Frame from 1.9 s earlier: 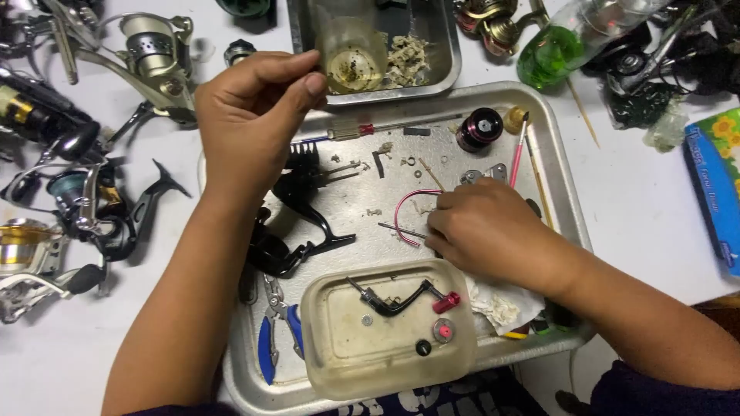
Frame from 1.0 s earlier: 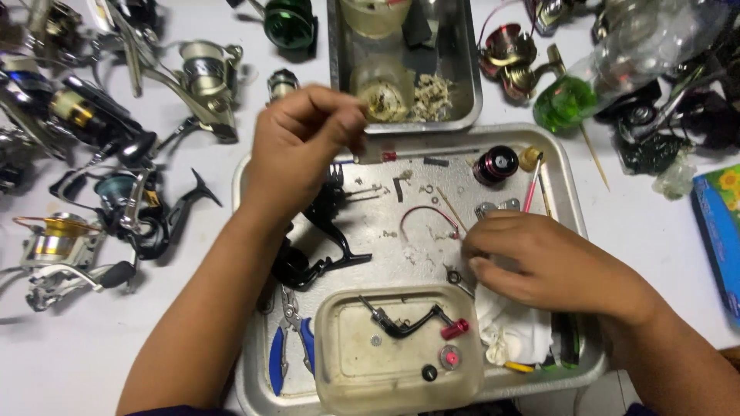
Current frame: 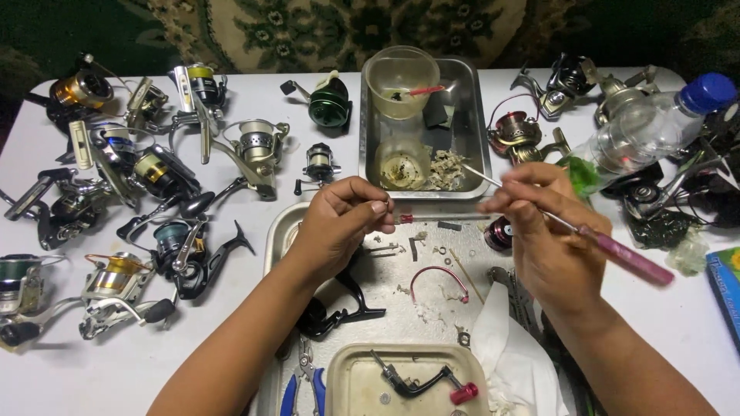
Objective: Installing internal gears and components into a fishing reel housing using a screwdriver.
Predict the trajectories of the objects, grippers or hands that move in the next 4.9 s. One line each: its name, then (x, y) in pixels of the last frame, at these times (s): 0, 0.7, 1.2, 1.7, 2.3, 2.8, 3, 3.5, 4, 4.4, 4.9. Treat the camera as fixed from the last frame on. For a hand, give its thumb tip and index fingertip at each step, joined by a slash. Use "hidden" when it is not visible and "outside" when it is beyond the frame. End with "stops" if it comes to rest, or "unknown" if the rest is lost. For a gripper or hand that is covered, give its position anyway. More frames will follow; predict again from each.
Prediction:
long screwdriver with pink handle: (569, 225) (540, 268) (534, 272) (535, 283) (526, 288) (539, 290) (530, 293) (538, 295) (528, 287) (538, 286) (537, 281)
tiny metal reel part: (390, 205) (420, 231) (418, 230) (422, 235) (422, 238) (425, 242) (423, 242) (423, 244) (421, 243) (419, 248) (417, 247)
left hand: (384, 206)/(383, 203) (409, 233)/(417, 225) (408, 232)/(416, 212) (414, 239)/(421, 221) (415, 240)/(421, 221) (417, 243)/(424, 221) (418, 245)/(423, 221) (417, 244)/(424, 222) (415, 246)/(423, 223) stops
right hand: (517, 205)/(504, 195) (460, 252)/(461, 245) (464, 255)/(468, 246) (460, 264)/(464, 255) (450, 256)/(450, 261) (458, 261)/(461, 264) (449, 261)/(459, 267) (459, 268)/(457, 270) (447, 256)/(456, 263) (458, 266)/(470, 266) (453, 262)/(466, 263)

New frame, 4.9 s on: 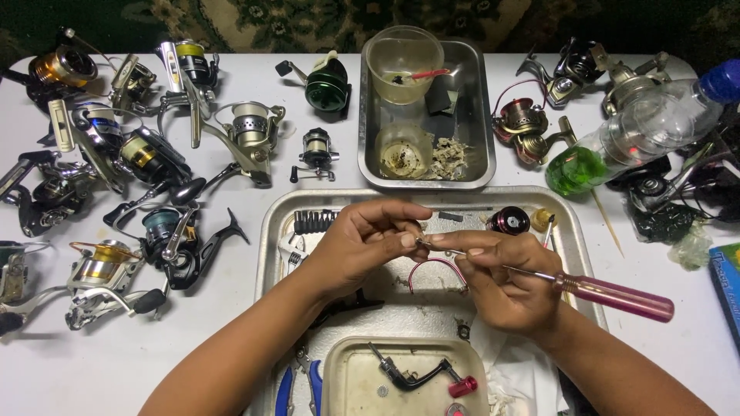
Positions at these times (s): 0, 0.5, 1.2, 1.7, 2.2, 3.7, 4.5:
long screwdriver with pink handle: (547, 277) (558, 275) (548, 310) (533, 296) (553, 289) (546, 304) (519, 330)
right hand: (457, 256)/(471, 257) (472, 261)/(485, 258) (460, 272)/(477, 274) (454, 261)/(467, 264) (463, 263)/(473, 252) (455, 259)/(470, 268) (455, 275)/(452, 273)

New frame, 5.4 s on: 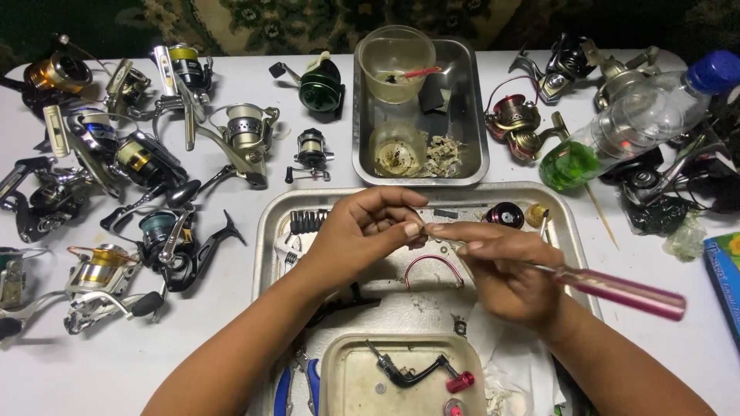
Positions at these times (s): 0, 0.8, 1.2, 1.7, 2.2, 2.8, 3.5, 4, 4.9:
long screwdriver with pink handle: (554, 272) (540, 295) (623, 172) (518, 260) (500, 254) stops
black reel rotor: hidden hidden (309, 308) (309, 308) hidden hidden (308, 303) (315, 301) (297, 289)
tiny metal reel part: (423, 228) (421, 229) hidden hidden hidden hidden hidden hidden (341, 286)
left hand: (415, 229)/(420, 196) (413, 230)/(420, 201) (388, 207)/(406, 198) (352, 252)/(349, 247) (413, 288)/(415, 267) (369, 289)/(382, 255) (306, 324)/(331, 306) (307, 327)/(340, 310) (304, 320)/(316, 295)
right hand: (457, 251)/(470, 251) (443, 252)/(458, 259) (530, 211)/(528, 198) (541, 293)/(558, 306) (448, 306)/(442, 282) (395, 286)/(398, 280) (430, 263)/(434, 260) (430, 264)/(432, 259) (350, 296)/(348, 285)

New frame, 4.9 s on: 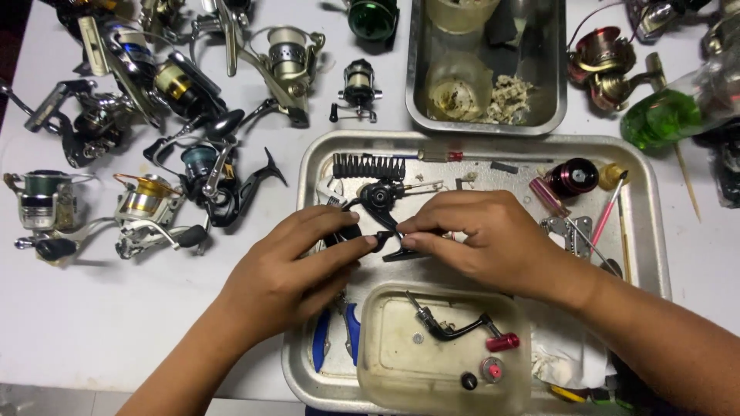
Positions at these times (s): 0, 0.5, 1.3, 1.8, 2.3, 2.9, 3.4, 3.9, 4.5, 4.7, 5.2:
black reel rotor: (347, 233) (455, 204) (454, 174) (456, 181) (457, 190) (456, 181) (457, 181) (460, 179) (459, 180) (460, 180) (460, 188)
tiny metal reel part: (395, 233) (503, 195) (529, 161) (500, 178) (488, 182) (495, 185) (498, 181) (681, 154) (631, 163) (634, 164) (656, 192)
left hand: (354, 265)/(370, 241) (479, 225)/(486, 193) (472, 183)/(482, 164) (477, 192)/(484, 171) (478, 199)/(488, 184) (477, 200)/(490, 194) (477, 201)/(487, 191) (472, 202)/(478, 183) (472, 200)/(475, 183) (472, 201)/(475, 183) (469, 211)/(478, 191)
right hand: (406, 245)/(403, 234) (507, 201)/(509, 198) (542, 171)/(537, 152) (504, 191)/(508, 178) (496, 191)/(495, 185) (503, 192)/(500, 186) (503, 191)/(502, 190) (690, 154)/(688, 151) (637, 169)/(637, 160) (643, 165)/(639, 159) (662, 198)/(663, 194)

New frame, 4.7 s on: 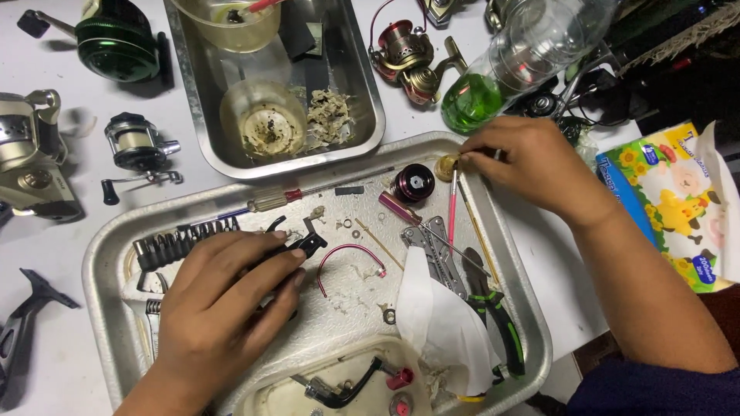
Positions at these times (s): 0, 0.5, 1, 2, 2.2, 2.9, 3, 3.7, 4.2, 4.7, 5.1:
black reel rotor: (281, 252) (288, 258) (281, 268) (289, 265) (289, 262) stops
tiny metal reel part: (457, 158) (478, 188) (495, 204) hidden hidden hidden hidden hidden hidden hidden hidden
left hand: (299, 275)/(295, 255) (304, 283)/(305, 259) (302, 291)/(304, 264) (302, 288)/(304, 264) stops
right hand: (464, 159)/(460, 152) (484, 193)/(485, 188) (503, 210)/(500, 200) (449, 223)/(443, 217) (450, 226)/(444, 219) (461, 159)/(460, 152) (456, 164)/(453, 153) (451, 160)/(449, 156) (453, 159)/(449, 150) (461, 157)/(456, 147) (452, 163)/(448, 147)

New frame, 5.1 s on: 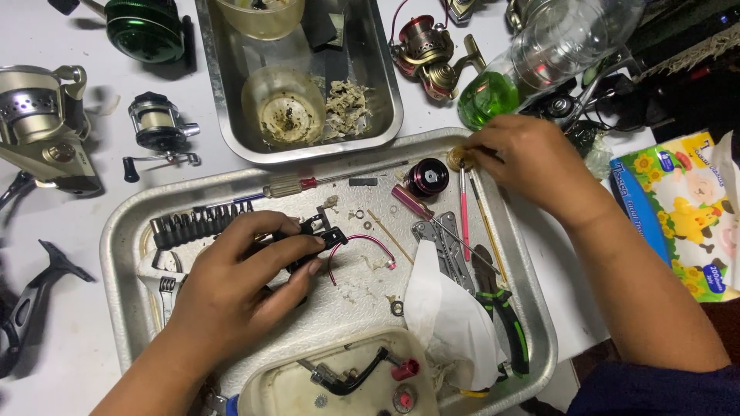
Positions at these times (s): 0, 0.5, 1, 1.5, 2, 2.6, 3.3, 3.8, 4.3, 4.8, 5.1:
black reel rotor: (302, 242) (301, 241) (302, 240) (297, 242) (291, 256) (281, 261) (281, 261) (279, 266) (290, 258) (279, 248) (259, 247)
tiny metal reel part: hidden hidden hidden (466, 155) (383, 219) (323, 251) hidden hidden hidden hidden hidden
left hand: (315, 267)/(316, 241) (315, 265)/(316, 241) (315, 267)/(316, 241) (312, 264)/(314, 240) (315, 274)/(317, 257) (315, 274)/(314, 258) (315, 280)/(322, 264) (317, 284)/(319, 265) (309, 285)/(318, 259) (302, 261)/(306, 241) (289, 255)/(284, 235)
right hand: (466, 159)/(463, 144) (472, 152)/(471, 142) (470, 155)/(470, 145) (475, 156)/(470, 150) (393, 226)/(386, 214) (339, 251)/(329, 249) (340, 261)/(332, 258) (337, 271)/(323, 258) (360, 234)/(358, 223) (538, 226)/(525, 204) (489, 318)/(470, 299)

